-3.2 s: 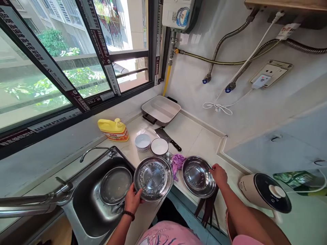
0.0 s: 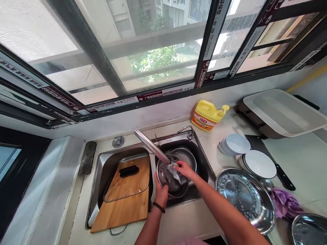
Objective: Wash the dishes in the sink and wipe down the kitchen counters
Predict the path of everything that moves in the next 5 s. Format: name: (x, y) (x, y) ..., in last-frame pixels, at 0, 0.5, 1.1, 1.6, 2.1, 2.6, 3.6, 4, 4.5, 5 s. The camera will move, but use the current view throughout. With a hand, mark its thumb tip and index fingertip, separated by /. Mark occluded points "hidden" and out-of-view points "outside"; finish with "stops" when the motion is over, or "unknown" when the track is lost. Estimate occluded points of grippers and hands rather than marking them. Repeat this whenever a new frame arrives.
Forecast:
embossed steel bowl: (171, 176) (176, 183) (177, 181) (170, 176) (170, 172) (170, 172) (170, 173) (169, 177) (173, 183) (170, 175)
gray dishcloth: hidden (165, 184) (164, 178) (164, 187) hidden hidden (181, 166) (176, 163) (170, 165) (184, 164)
left hand: (170, 186)/(157, 172) (170, 195)/(163, 177) (170, 196)/(164, 177) (160, 180)/(157, 176) (161, 175)/(158, 172) (162, 181)/(160, 175) (157, 168)/(159, 180) (162, 171)/(165, 181) (164, 174)/(166, 186) (150, 172)/(157, 172)

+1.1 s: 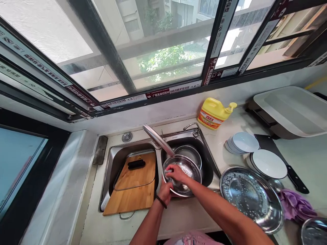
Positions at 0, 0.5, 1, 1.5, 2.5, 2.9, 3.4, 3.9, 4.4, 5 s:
embossed steel bowl: (182, 176) (175, 171) (176, 167) (176, 167) (175, 168) (175, 171) (178, 176) (176, 170) (181, 178) (174, 173)
gray dishcloth: (169, 173) (169, 182) hidden hidden (186, 162) (182, 158) (176, 160) (190, 160) (173, 161) (170, 169)
left hand: (174, 189)/(169, 171) (166, 173)/(163, 170) (166, 169)/(164, 166) (168, 174)/(165, 169) (163, 162)/(165, 173) (168, 164)/(170, 174) (170, 168)/(171, 179) (156, 165)/(163, 166) (172, 166)/(178, 174) (160, 165)/(167, 170)
right hand: (169, 174)/(167, 172) (171, 182)/(168, 181) (169, 182)/(163, 175) unknown

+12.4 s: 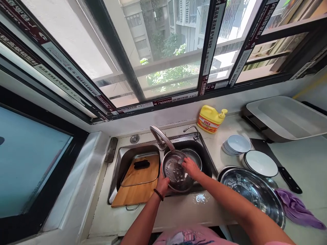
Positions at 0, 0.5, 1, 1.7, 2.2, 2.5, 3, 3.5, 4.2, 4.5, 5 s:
shiny steel bowl: (178, 171) (176, 169) (176, 168) (177, 164) (182, 172) (186, 178) (187, 178) (178, 171) (181, 166) (174, 166) (172, 163)
gray dishcloth: (183, 165) (181, 175) (182, 175) (183, 173) (184, 171) (173, 173) (173, 175) (177, 184) (187, 169) (191, 163) (171, 167)
left hand: (173, 181)/(166, 165) (170, 173)/(164, 161) (170, 171)/(167, 163) (173, 169)/(166, 161) unknown
right hand: (183, 169)/(180, 170) (186, 189)/(179, 179) (183, 180)/(178, 180) (179, 181)/(172, 178) (184, 176)/(181, 174) (176, 171)/(173, 171) (174, 167)/(172, 168) (177, 183)/(175, 184) (193, 152)/(191, 157) (194, 154)/(189, 158) (172, 169)/(172, 160)

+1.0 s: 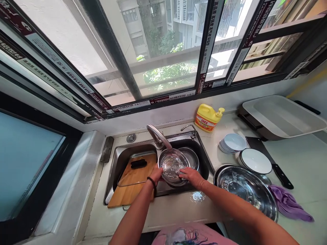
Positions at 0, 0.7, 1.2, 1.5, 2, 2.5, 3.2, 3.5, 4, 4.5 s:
shiny steel bowl: (174, 167) (175, 163) (180, 171) (184, 177) (185, 177) (176, 170) (179, 165) (172, 165) (170, 163) (173, 170)
gray dishcloth: (180, 174) (181, 172) (182, 170) (171, 172) (171, 174) (175, 183) (185, 168) (189, 162) (169, 166) (171, 159)
right hand: (181, 179)/(176, 179) (177, 180)/(170, 177) (182, 175)/(179, 173) (174, 170)/(171, 171) (172, 167)/(170, 167) (175, 182)/(173, 183) (191, 151)/(189, 156) (192, 153)/(187, 157) (170, 168)/(169, 159) (172, 158)/(169, 155)

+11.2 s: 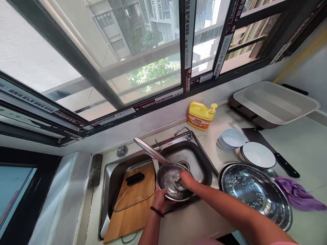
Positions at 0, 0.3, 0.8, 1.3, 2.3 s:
deep steel basin: (175, 182) (176, 185) (169, 177) (178, 172) (174, 174)
gray dishcloth: (176, 182) (164, 185) (176, 188) (175, 177) (172, 157)
left hand: (171, 193)/(164, 178) (169, 195)/(165, 182) (157, 168)/(161, 174) (159, 168)/(166, 170) (168, 176)/(171, 187)
right hand: (178, 183)/(176, 180) (166, 187)/(163, 184) (174, 195)/(174, 193) (193, 155)/(190, 161) (172, 159)/(169, 156)

